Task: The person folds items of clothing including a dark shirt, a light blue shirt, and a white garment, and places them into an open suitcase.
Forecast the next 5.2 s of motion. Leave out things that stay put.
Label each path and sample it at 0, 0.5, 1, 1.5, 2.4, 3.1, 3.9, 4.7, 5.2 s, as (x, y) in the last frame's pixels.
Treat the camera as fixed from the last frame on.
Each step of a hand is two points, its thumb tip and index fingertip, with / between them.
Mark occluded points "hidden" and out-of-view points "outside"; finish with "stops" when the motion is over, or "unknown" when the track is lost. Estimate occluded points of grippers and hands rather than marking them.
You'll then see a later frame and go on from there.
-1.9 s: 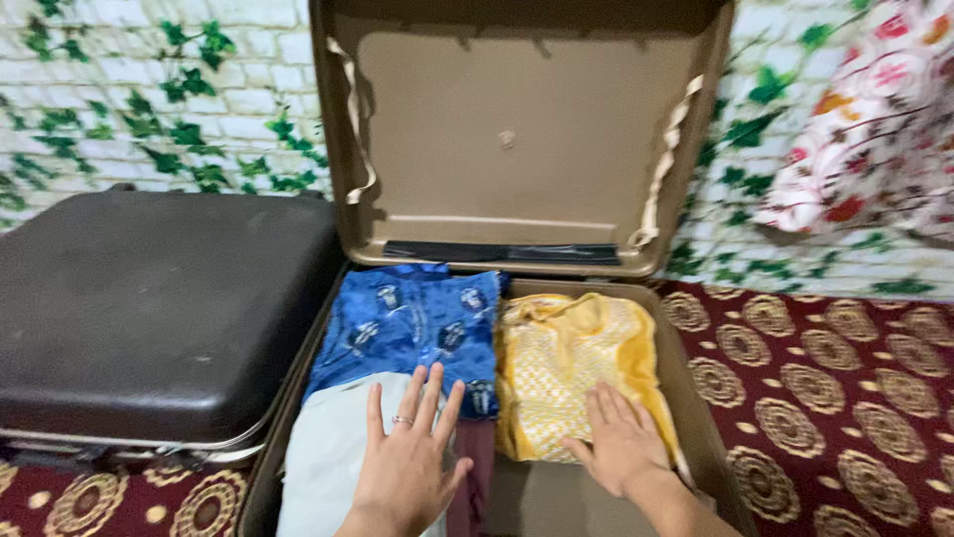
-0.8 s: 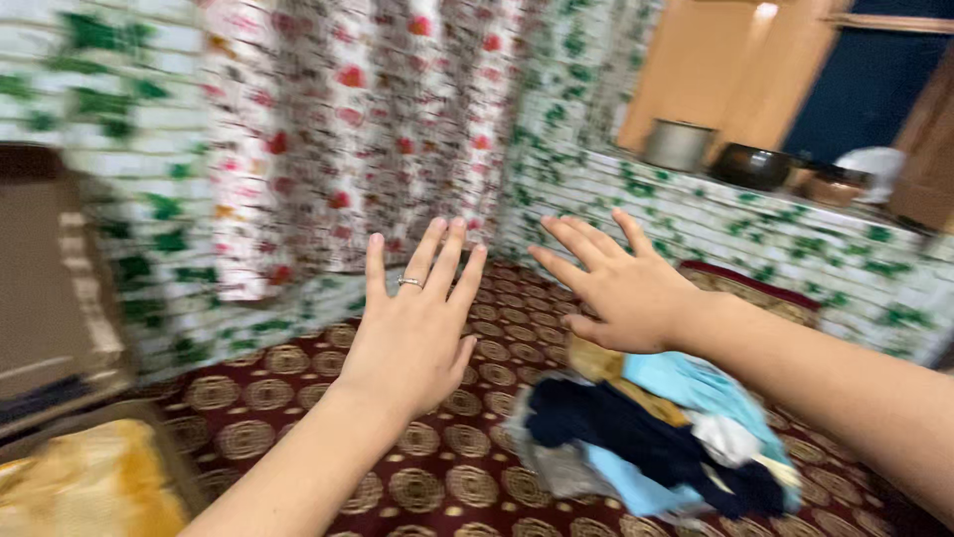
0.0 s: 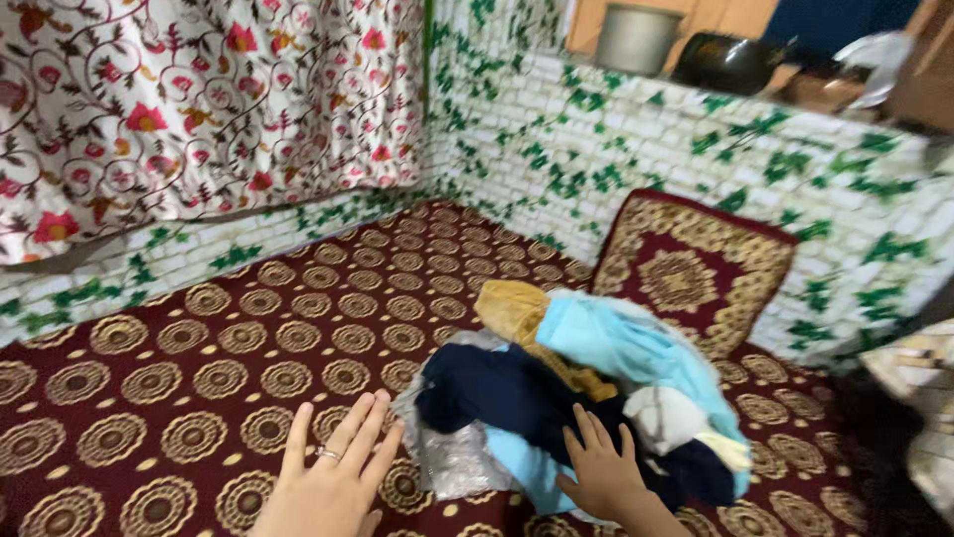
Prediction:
dark navy trousers: (537, 403) (537, 403) (494, 447) outside hidden outside outside outside outside
left hand: (375, 511)/(401, 413) outside/(227, 501) outside/(147, 470) outside unknown
right hand: (561, 483)/(569, 428) (505, 472)/(521, 448) (414, 463)/(413, 414) outside (132, 169)/(89, 126) outside outside (181, 483)/(170, 456) outside

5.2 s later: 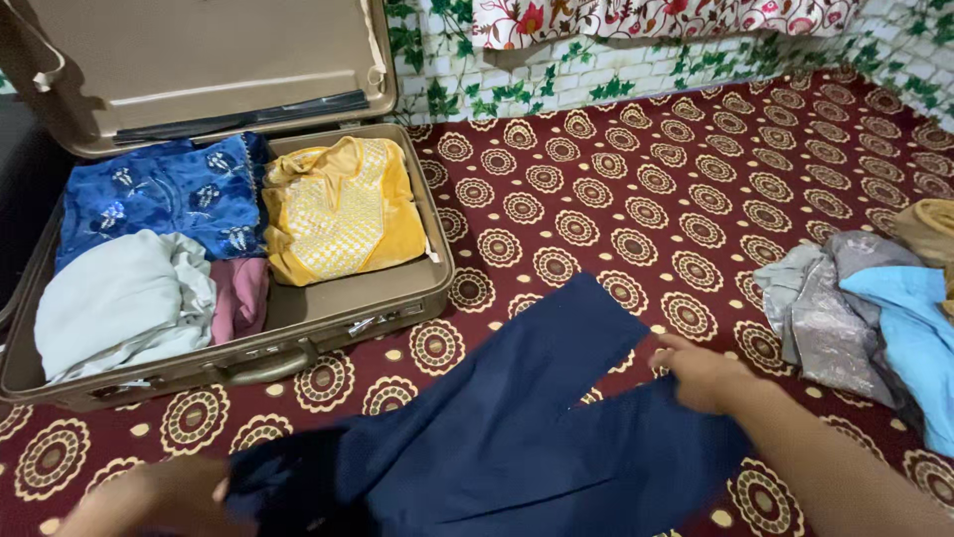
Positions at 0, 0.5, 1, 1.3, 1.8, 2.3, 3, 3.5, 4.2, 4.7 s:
dark navy trousers: (492, 440) (462, 457) (460, 472) (496, 439) (526, 494) (530, 493) (502, 476) (352, 302) (389, 428) (429, 467)
left hand: (243, 527)/(226, 497) (359, 462)/(355, 442) (322, 486)/(339, 446) (321, 519)/(344, 485) (409, 504)/(421, 473) (415, 486)/(424, 448) (352, 474)/(362, 433) (155, 308)/(110, 322) (304, 499)/(298, 467) (301, 482)/(279, 466)
right hand: (693, 392)/(656, 367) (535, 373)/(505, 331) (565, 368)/(549, 356) (691, 326)/(657, 290) (763, 451)/(727, 432) (694, 415)/(680, 393) (716, 406)/(691, 379) (747, 272)/(719, 225) (698, 281)/(633, 253) (691, 406)/(667, 369)

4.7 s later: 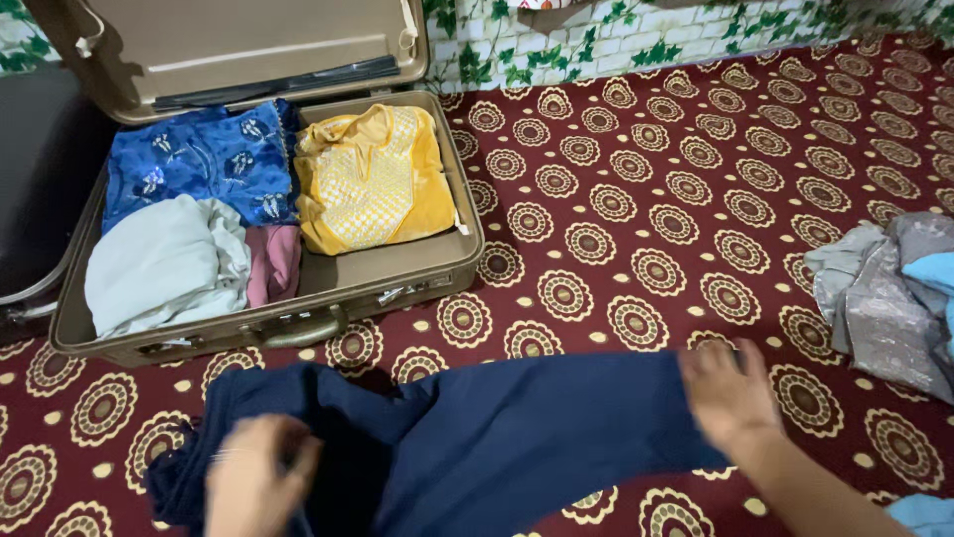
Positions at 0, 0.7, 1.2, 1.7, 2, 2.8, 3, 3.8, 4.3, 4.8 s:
dark navy trousers: (440, 440) (410, 443) (361, 456) (495, 453) (509, 454) (514, 439) (468, 441) (576, 424) (553, 421) (436, 366)
left hand: (315, 449)/(294, 432) (179, 450)/(194, 421) (85, 506)/(99, 462) outside/(481, 480) (405, 469)/(353, 432) (419, 438)/(428, 443) (411, 409)/(424, 403) (576, 428)/(546, 351) (540, 416)/(491, 340) (374, 357)/(352, 328)
right hand: (715, 391)/(690, 352) (405, 444)/(396, 375) (370, 459)/(390, 414) (517, 414)/(493, 374) (552, 453)/(553, 408) (499, 431)/(541, 370) (476, 408)/(500, 374) (610, 390)/(642, 341) (574, 409)/(620, 361) (482, 357)/(520, 295)

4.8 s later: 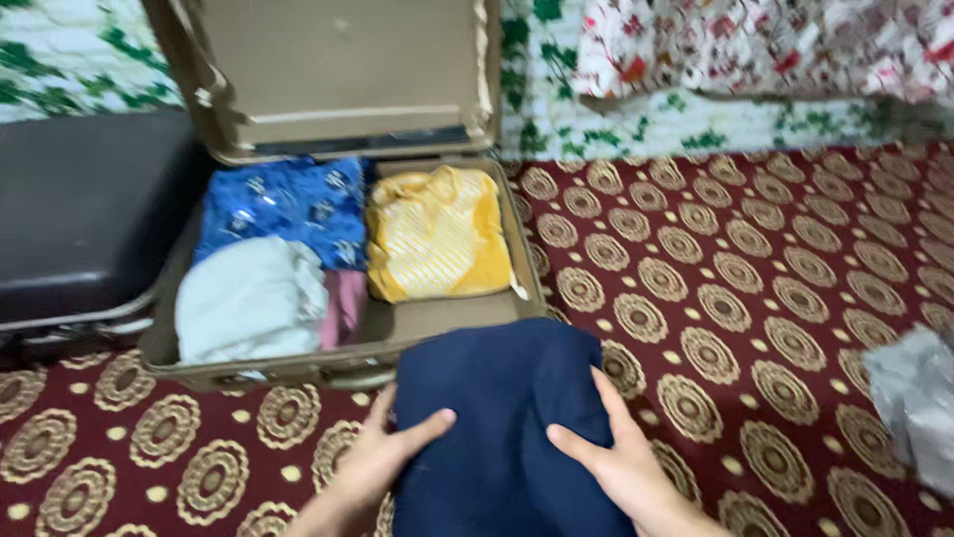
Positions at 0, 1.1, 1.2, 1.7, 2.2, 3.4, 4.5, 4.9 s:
dark navy trousers: (504, 430) (275, 281) (278, 280) (277, 285) (290, 296) (266, 266) stops
left hand: (446, 413)/(420, 379) (257, 294)/(244, 240) (260, 299)/(247, 245) (274, 319)/(248, 259) (254, 362)/(250, 271) (252, 294)/(222, 248) unknown
right hand: (550, 426)/(587, 366) (236, 275)/(247, 226) (240, 283)/(247, 229) (257, 294)/(252, 234) (303, 354)/(277, 283) (318, 306)/(322, 255) unknown

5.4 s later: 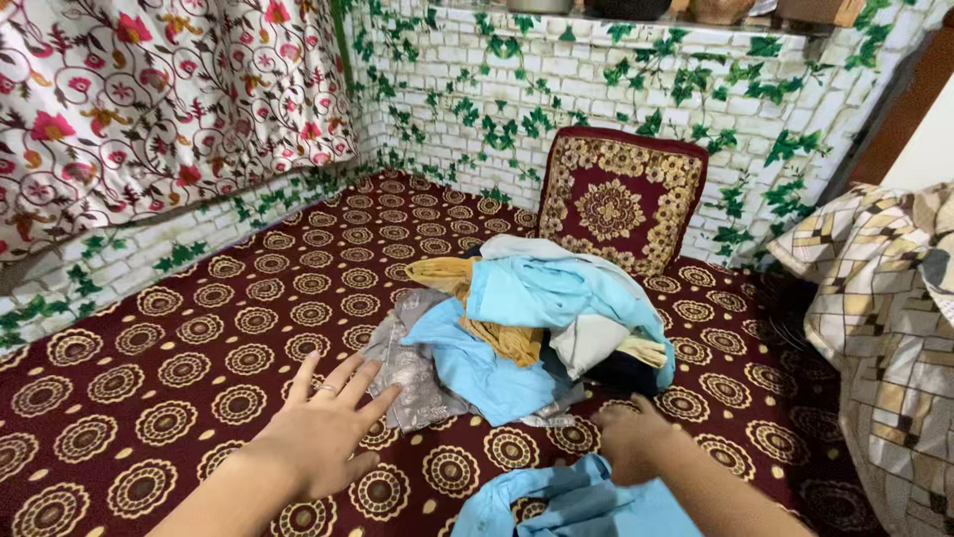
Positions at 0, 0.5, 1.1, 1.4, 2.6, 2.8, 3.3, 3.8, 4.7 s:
light blue shirt: (574, 504) (572, 488) outside outside outside outside hidden hidden outside
left hand: (378, 459)/(396, 380) (334, 483)/(359, 391) outside outside unknown
right hand: (616, 471)/(615, 456) (567, 433)/(558, 429) outside unknown

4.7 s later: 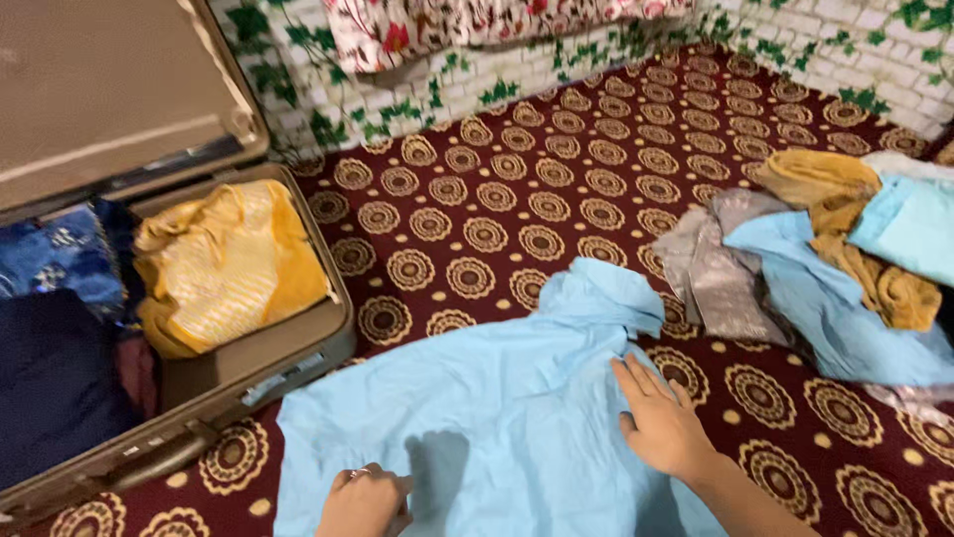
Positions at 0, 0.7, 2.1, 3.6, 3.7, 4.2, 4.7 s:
light blue shirt: (499, 425) (486, 455) (519, 458) (505, 443) (504, 446) (498, 446) (494, 445)
left hand: (400, 520)/(399, 497) outside outside outside/(405, 494) outside/(434, 512) (492, 472)/(469, 464) (423, 481)/(372, 473)
right hand: (627, 421)/(618, 362) outside/(664, 452) (814, 462)/(787, 487) outside (724, 529)/outside (604, 448)/(590, 413) (650, 458)/(634, 421)

